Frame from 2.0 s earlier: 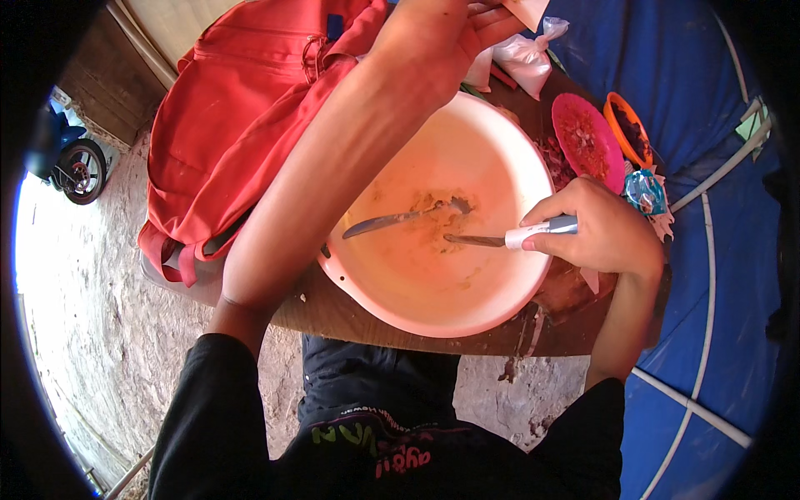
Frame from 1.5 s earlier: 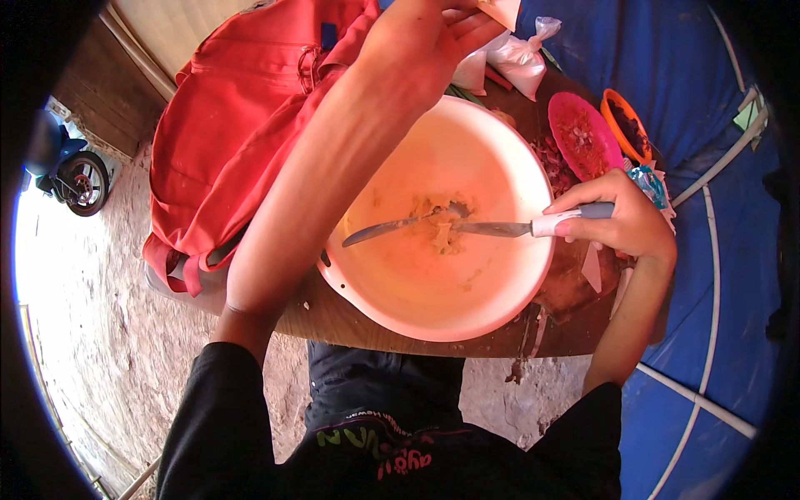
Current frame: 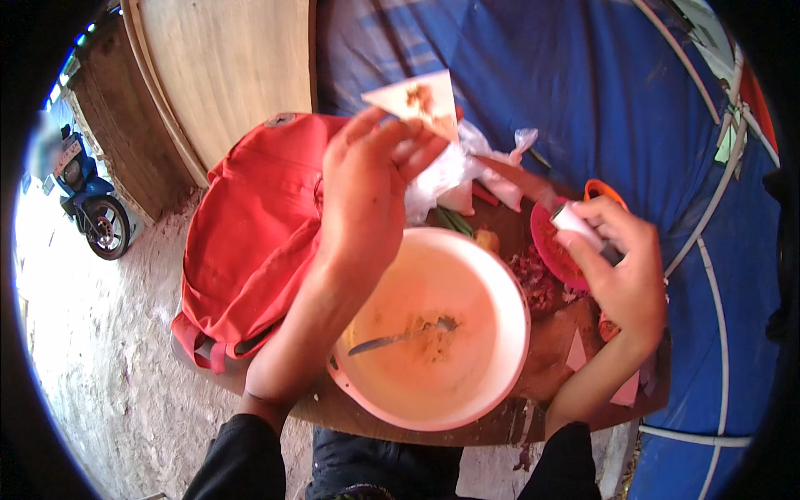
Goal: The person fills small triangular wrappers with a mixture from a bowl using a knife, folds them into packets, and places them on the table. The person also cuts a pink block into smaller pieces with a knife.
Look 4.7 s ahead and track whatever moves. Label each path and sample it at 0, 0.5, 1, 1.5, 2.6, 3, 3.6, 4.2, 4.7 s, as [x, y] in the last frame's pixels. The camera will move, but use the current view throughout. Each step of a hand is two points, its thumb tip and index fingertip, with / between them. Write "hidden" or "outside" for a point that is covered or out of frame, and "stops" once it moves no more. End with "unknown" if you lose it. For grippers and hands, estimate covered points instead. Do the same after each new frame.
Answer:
knife with gray and white handle: [558, 209] [494, 343] [482, 352] [510, 344] [579, 227] [592, 214] [563, 238] [555, 248] [579, 243]
pale triangular wrapper: [420, 102] [497, 158] [498, 161] [496, 158] [506, 215] [485, 181] [501, 203] [501, 189] [501, 213]
left hand: [405, 121]/[422, 111] [452, 130]/[479, 132] [454, 133]/[483, 133] [459, 129]/[485, 129] [487, 201]/[521, 191] [465, 175]/[493, 164] [490, 193]/[505, 177] [486, 187]/[508, 170] [488, 159]/[511, 178]
right hand: [566, 234]/[575, 214] [515, 352]/[506, 334] [501, 357]/[492, 346] [535, 350]/[522, 335] [587, 250]/[591, 216] [594, 232]/[601, 200] [573, 261]/[566, 220] [568, 277]/[559, 235] [573, 250]/[582, 220]

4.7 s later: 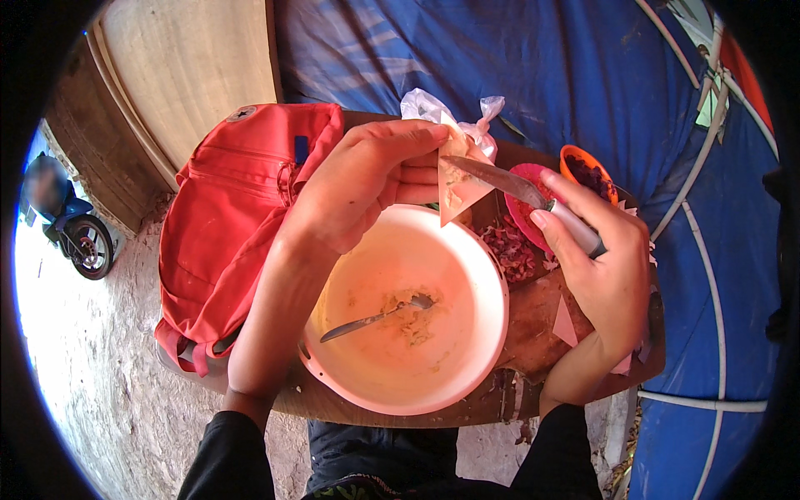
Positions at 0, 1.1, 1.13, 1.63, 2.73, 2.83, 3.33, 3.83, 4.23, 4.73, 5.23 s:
knife with gray and white handle: [550, 206] [566, 214] [566, 214] [536, 212] [489, 198] [489, 197] [526, 213] [548, 196] [562, 188] stops
pale triangular wrapper: [460, 180] [459, 177] [458, 176] [446, 150] [434, 130] [431, 129] [428, 123] [449, 166] [456, 189] [467, 203] [465, 204]
left hand: [440, 125]/[469, 143] [419, 123]/[450, 139] [418, 123]/[450, 140] [423, 101]/[450, 119] [392, 114]/[430, 117] [389, 120]/[426, 122] [384, 103]/[417, 102] [431, 114]/[458, 128] [458, 140]/[474, 156] [455, 158]/[481, 155] [448, 185]/[474, 168]
right hand: [545, 214]/[551, 181] [551, 233]/[562, 201] [553, 234]/[564, 203] [531, 229]/[524, 176] [505, 244]/[492, 193] [505, 243]/[494, 194] [542, 252]/[532, 204] [542, 212]/[538, 158] [559, 198]/[550, 156] [565, 197]/[554, 153] [561, 193]/[551, 146]

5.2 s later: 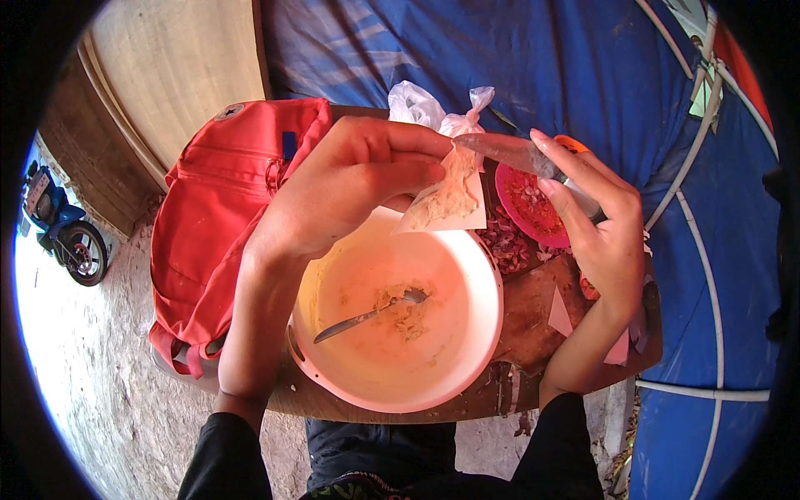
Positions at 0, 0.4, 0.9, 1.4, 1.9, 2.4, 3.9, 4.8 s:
knife with gray and white handle: [558, 174] [553, 184] [534, 191] [545, 189] [557, 192] [577, 171] [537, 276] [527, 270]
pale triangular wrapper: [454, 195] [440, 157] [440, 153] [437, 152] [442, 158] [443, 148] [404, 108] [459, 153]
left hand: [436, 176]/[462, 158] [419, 125]/[434, 103] [416, 117]/[431, 97] [416, 119]/[423, 100] [419, 128]/[425, 94] [417, 117]/[420, 83] [360, 97]/[384, 79] [434, 127]/[438, 94]
right hand: [554, 182]/[542, 134] [544, 194]/[533, 147] [526, 197]/[515, 146] [538, 201]/[530, 151] [550, 207]/[543, 155] [570, 178]/[565, 134] [527, 253]/[526, 265] [482, 194]/[489, 177]

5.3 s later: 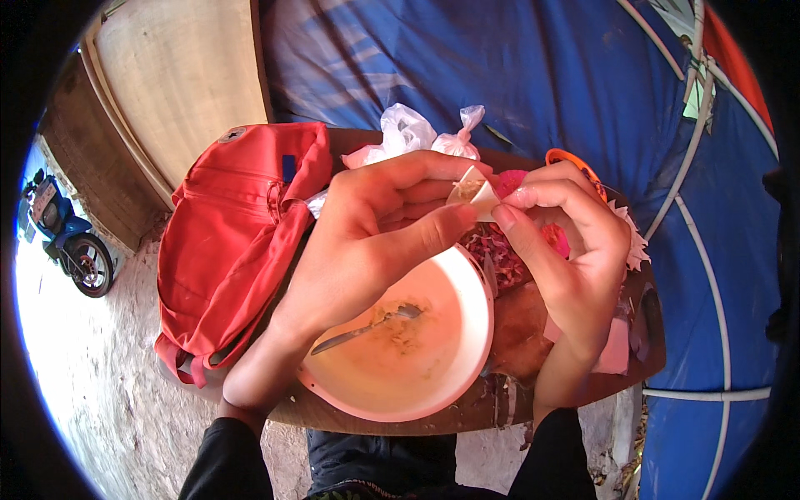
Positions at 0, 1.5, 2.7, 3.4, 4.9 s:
pale triangular wrapper: [474, 194] [483, 228] [490, 198] [481, 219] [471, 205]
left hand: [467, 211]/[481, 180] [463, 242]/[482, 203] [475, 234]/[480, 189] [446, 232]/[463, 205] [454, 221]/[465, 193]
right hand: [496, 211]/[509, 196] [474, 254]/[497, 217] [495, 222]/[503, 187] [479, 232]/[488, 207] [488, 214]/[493, 193]

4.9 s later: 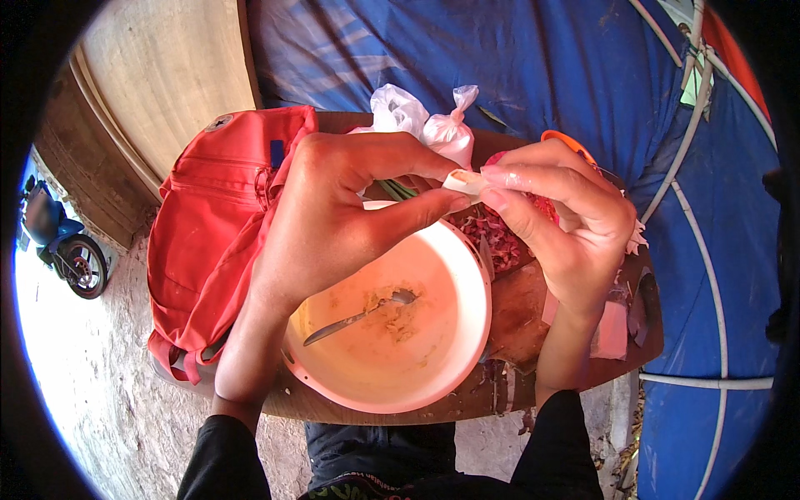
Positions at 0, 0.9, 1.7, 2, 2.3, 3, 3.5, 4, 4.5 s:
pale triangular wrapper: [468, 184] [463, 188] [468, 182] [484, 172] [489, 193] [479, 187] [477, 192] [486, 198] [471, 175]
left hand: [449, 202]/[461, 171] [452, 204]/[457, 177] [446, 149]/[441, 198] [455, 192]/[461, 156] [455, 206]/[465, 185] [450, 194]/[458, 171] [451, 204]/[463, 179] [453, 202]/[461, 182] [442, 181]/[447, 158]
right hand: [485, 193]/[491, 171] [472, 194]/[476, 169] [474, 198]/[482, 161] [489, 190]/[496, 161] [485, 206]/[490, 183] [481, 207]/[497, 181] [478, 206]/[489, 183] [473, 211]/[483, 184] [467, 210]/[473, 179]

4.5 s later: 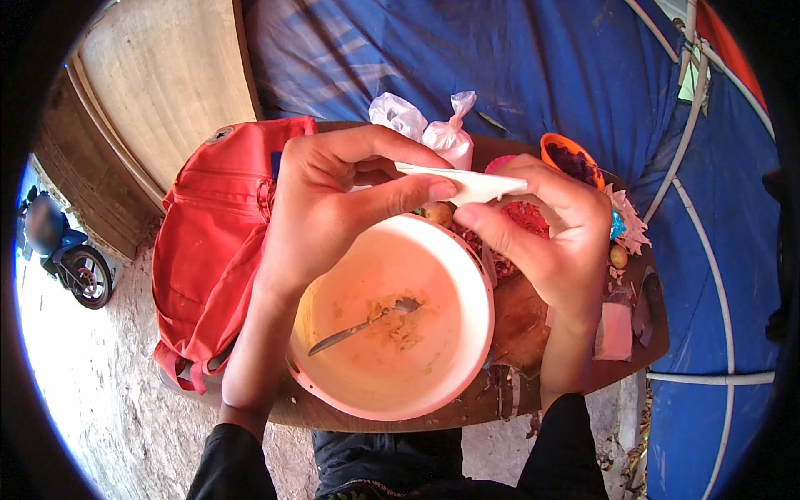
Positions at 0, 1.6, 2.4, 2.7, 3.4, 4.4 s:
pale triangular wrapper: [468, 184] [445, 191] [470, 198] [513, 145] [637, 236] hidden
pale triangular wrapper: [550, 316] [550, 316] [550, 316] [550, 316] [550, 316] [490, 177]
left hand: [439, 192]/[443, 169] [429, 205]/[435, 184] [438, 183]/[447, 171] [372, 143]/[403, 141] [335, 149]/[352, 156] [417, 192]/[431, 177]
right hand: [466, 219]/[470, 188] [498, 205]/[472, 181] [454, 224]/[457, 195] [525, 173]/[522, 151] [641, 237]/[645, 241] [502, 213]/[498, 195]

